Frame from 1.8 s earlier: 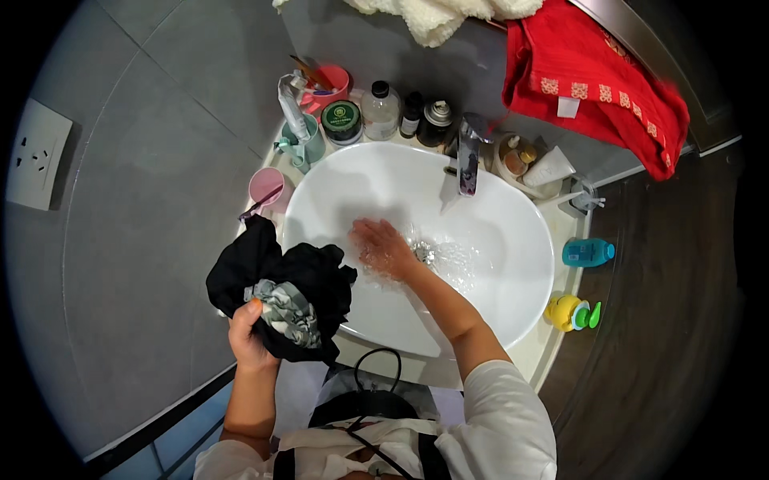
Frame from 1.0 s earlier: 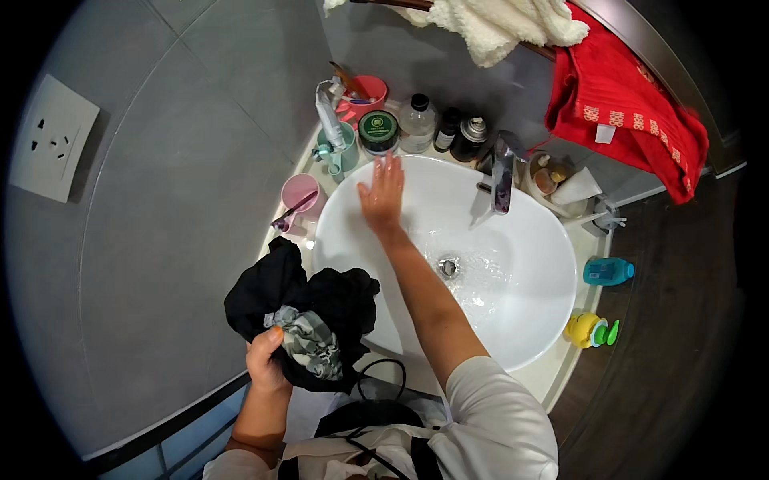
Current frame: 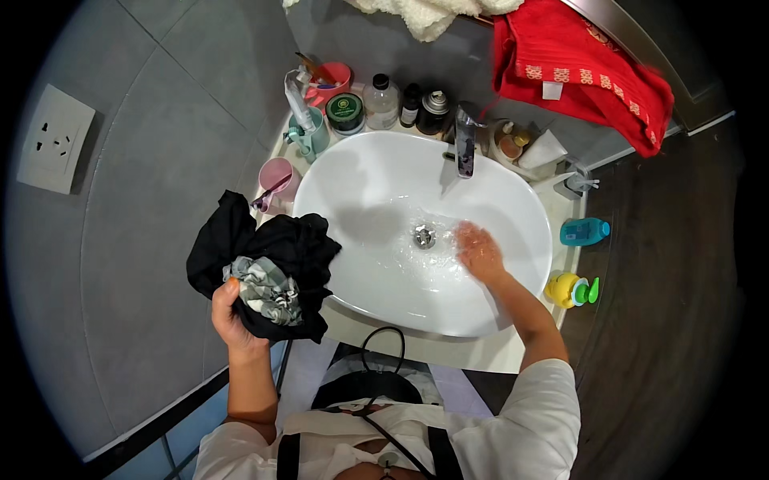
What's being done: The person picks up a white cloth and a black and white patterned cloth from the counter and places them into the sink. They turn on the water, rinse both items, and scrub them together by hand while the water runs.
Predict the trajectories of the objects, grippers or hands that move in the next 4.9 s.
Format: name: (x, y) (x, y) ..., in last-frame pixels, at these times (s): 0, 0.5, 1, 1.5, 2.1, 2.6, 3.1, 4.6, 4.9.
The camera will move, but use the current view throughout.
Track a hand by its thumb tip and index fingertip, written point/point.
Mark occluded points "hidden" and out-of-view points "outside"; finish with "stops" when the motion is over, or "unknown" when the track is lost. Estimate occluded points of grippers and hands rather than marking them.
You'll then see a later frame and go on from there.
black cloth: (264, 254) (259, 253) (243, 256) (305, 271) (311, 256) (294, 263) (316, 263) (260, 263) (251, 261)
gray and white checked cloth: (264, 289) (260, 296) (241, 296) (272, 296) (299, 302) (285, 300) (317, 309) (254, 309) (247, 304)
left hand: (225, 284)/(244, 267) (218, 287)/(239, 271) (197, 293)/(217, 280) (226, 288)/(246, 267) (247, 295)/(270, 274) (239, 293)/(255, 278) (264, 300)/(289, 287) (208, 297)/(232, 280) (205, 293)/(226, 278)
right hand: (455, 258)/(451, 235) (391, 169)/(397, 143) (313, 179)/(331, 154) (352, 302)/(344, 272) (481, 236)/(482, 212) (367, 242)/(360, 220) (500, 204)/(489, 183) (436, 214)/(443, 190) (388, 192)/(391, 165)

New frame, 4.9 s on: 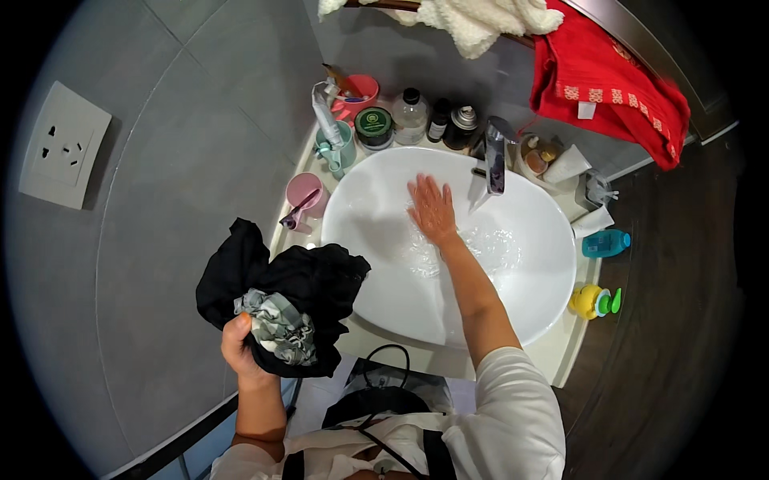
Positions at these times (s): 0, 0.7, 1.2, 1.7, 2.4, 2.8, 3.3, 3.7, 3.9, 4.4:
black cloth: (284, 282) (284, 290) (347, 262) (386, 265) (391, 294) (425, 292) (414, 278) (425, 264) (430, 256) (402, 263)
gray and white checked cloth: (280, 326) (271, 331) (363, 291) (425, 285) (490, 264) (463, 284) (453, 281) (496, 280) (496, 275) (516, 189)
left hand: (234, 315)/(257, 299) (217, 324)/(239, 302) (315, 280)/(331, 261) (379, 285)/(386, 259) (323, 272)/(352, 247) (369, 241)/(406, 231) (398, 269)/(405, 254) (397, 262)/(398, 242) (401, 255)/(400, 234) (395, 289)/(397, 276)
right hand: (413, 208)/(417, 180) (348, 281)/(344, 255) (509, 277)/(506, 271) (433, 306)/(422, 271) (510, 256)/(488, 248) (484, 265)/(454, 262) (454, 266)/(429, 265) (495, 269)/(496, 254) (494, 266)/(493, 256) (516, 198)/(529, 148)

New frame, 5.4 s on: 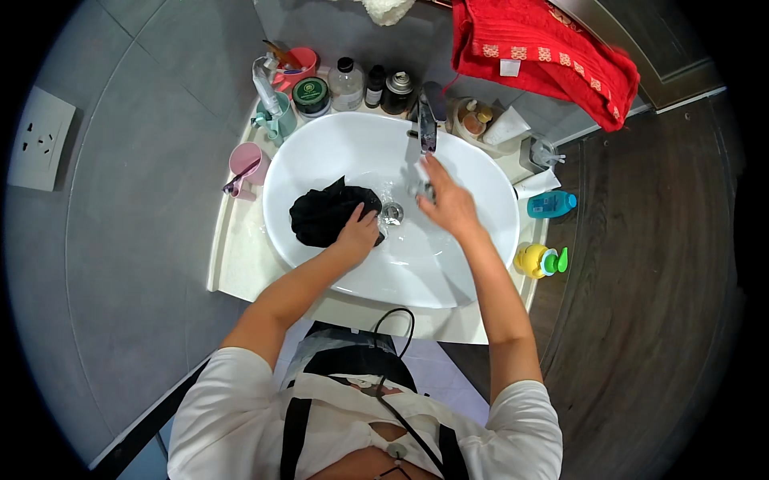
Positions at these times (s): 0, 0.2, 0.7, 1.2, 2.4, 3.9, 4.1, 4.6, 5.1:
black cloth: (333, 214) (339, 214) (330, 207) (331, 208) (351, 217) (356, 252) stops
gray and white checked cloth: (419, 182) (403, 239) (381, 248) (379, 248) (421, 238) (400, 214) (411, 212) (419, 224) (415, 215)
left hand: (370, 240)/(375, 226) (348, 222)/(347, 215) (324, 212)/(331, 203) (328, 221)/(336, 204) (333, 210)/(334, 184) (388, 179)/(404, 180) (404, 177)/(416, 187) (416, 195)/(426, 207) (386, 180)/(391, 192)
right hand: (423, 199)/(427, 163) (409, 249)/(408, 218) (373, 245)/(381, 214) (369, 242)/(385, 214) (434, 222)/(424, 219) (393, 231)/(401, 211) (403, 222)/(412, 225) (437, 190)/(438, 189) (455, 209)/(454, 202)

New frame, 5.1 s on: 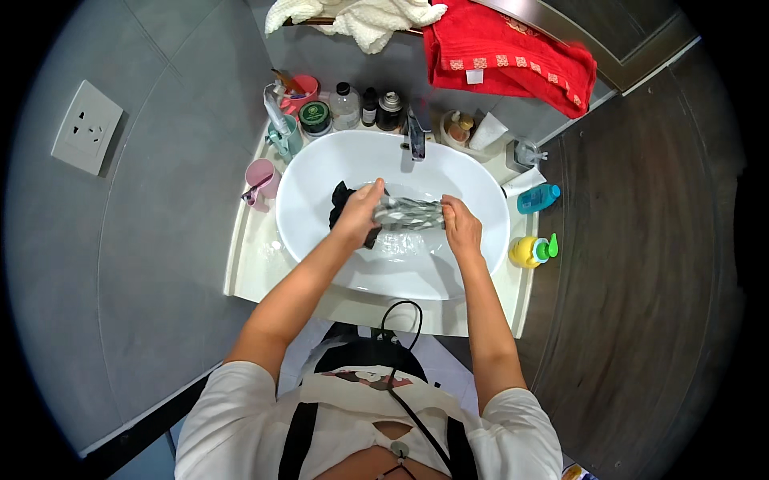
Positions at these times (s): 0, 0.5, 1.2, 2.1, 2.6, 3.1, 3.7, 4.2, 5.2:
gray and white checked cloth: (410, 214) (400, 219) (433, 210) (426, 221) (392, 222) (394, 220) (384, 228) (409, 229) (416, 239)
left hand: (382, 183)/(387, 194) (367, 187)/(370, 184) (391, 230)/(391, 212) (391, 217)/(395, 215) (377, 201)/(382, 201) (373, 200)/(379, 201) (367, 201)/(374, 196) (385, 235)/(389, 229) (412, 200)/(422, 214)
right hand: (445, 206)/(444, 200) (430, 232)/(436, 216) (463, 193)/(450, 185) (452, 211)/(447, 201) (406, 228)/(413, 218) (432, 206)/(431, 207) (410, 240)/(410, 223) (446, 192)/(434, 199) (425, 190)/(432, 187)

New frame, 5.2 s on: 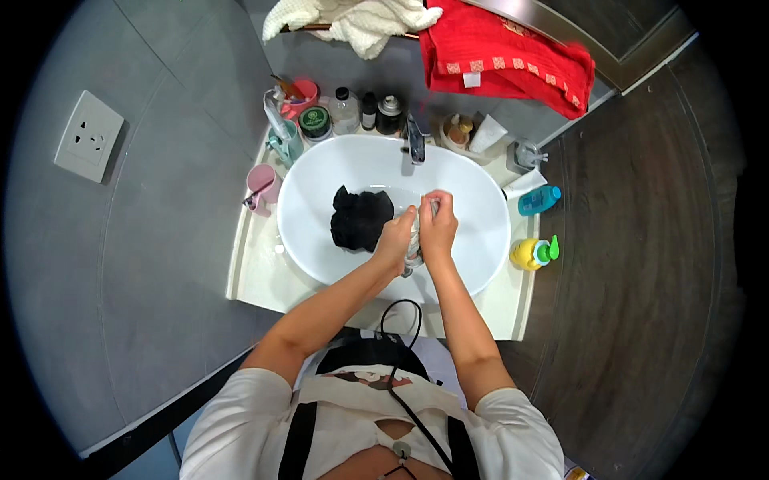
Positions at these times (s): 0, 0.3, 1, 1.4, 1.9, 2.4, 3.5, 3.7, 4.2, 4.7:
black cloth: (361, 218) (361, 218) (361, 218) (361, 218) (361, 218) (357, 212) (347, 210) stops
gray and white checked cloth: (413, 244) (403, 257) (409, 231) (388, 217) (401, 228) (471, 225) (397, 230) (395, 222) (407, 215) (389, 218)
left hand: (410, 205)/(419, 218) (401, 205)/(409, 218) (390, 226)/(387, 221) (380, 201)/(387, 198) (385, 202)/(403, 201) (384, 236)/(390, 224) (360, 214)/(366, 213) (369, 211)/(378, 217) (395, 181)/(404, 196) (394, 191)/(406, 202)
right hand: (422, 195)/(429, 191) (410, 206)/(413, 201) (431, 241)/(426, 222) (403, 272)/(403, 261) (434, 217)/(423, 209) (469, 217)/(471, 198) (408, 250)/(411, 234) (395, 230)/(402, 216) (413, 197)/(424, 196) (416, 187)/(416, 193)

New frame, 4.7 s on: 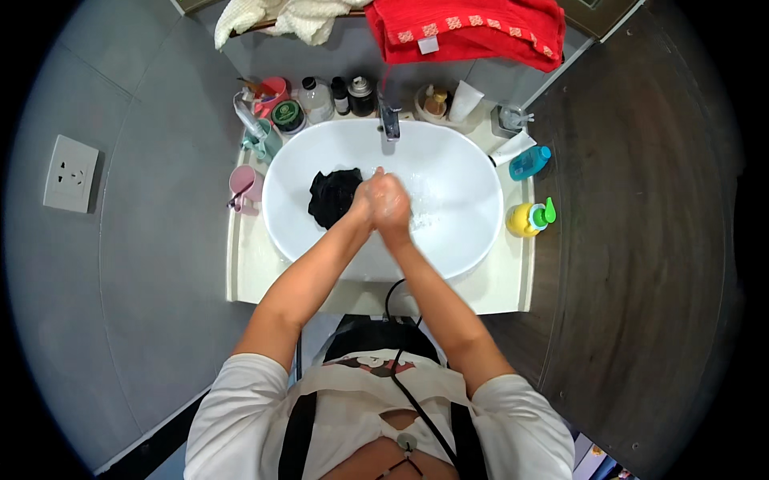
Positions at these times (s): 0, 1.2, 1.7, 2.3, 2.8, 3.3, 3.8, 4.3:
gray and white checked cloth: (377, 199) (417, 192) (411, 197) (405, 216) (407, 202) (401, 205) (405, 217) (409, 192)
left hand: (381, 171)/(395, 181) (390, 213)/(392, 179) (372, 193)/(369, 184) (389, 197)/(382, 196) (352, 185)/(354, 179) (375, 184)/(374, 178) (336, 206)/(336, 191) (370, 221)/(378, 208)
right hand: (398, 164)/(400, 170) (434, 190)/(428, 164) (446, 199)/(444, 187) (422, 212)/(428, 206) (450, 194)/(442, 191) (424, 216)/(431, 201) (476, 213)/(478, 190) (456, 219)/(450, 211)

